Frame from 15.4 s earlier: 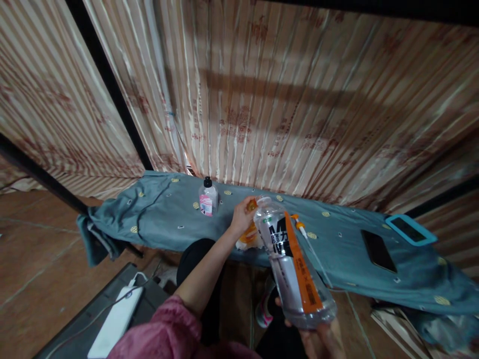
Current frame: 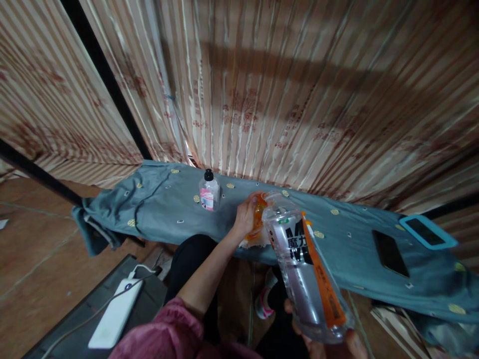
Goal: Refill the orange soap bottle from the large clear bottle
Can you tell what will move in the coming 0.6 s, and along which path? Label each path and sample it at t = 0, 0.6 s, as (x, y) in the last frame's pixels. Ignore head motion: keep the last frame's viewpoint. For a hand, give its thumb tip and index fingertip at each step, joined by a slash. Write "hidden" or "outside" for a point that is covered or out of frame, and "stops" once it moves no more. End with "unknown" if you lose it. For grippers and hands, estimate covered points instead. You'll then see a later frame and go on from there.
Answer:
left hand: (254, 197)/(266, 195) (256, 209)/(253, 197)

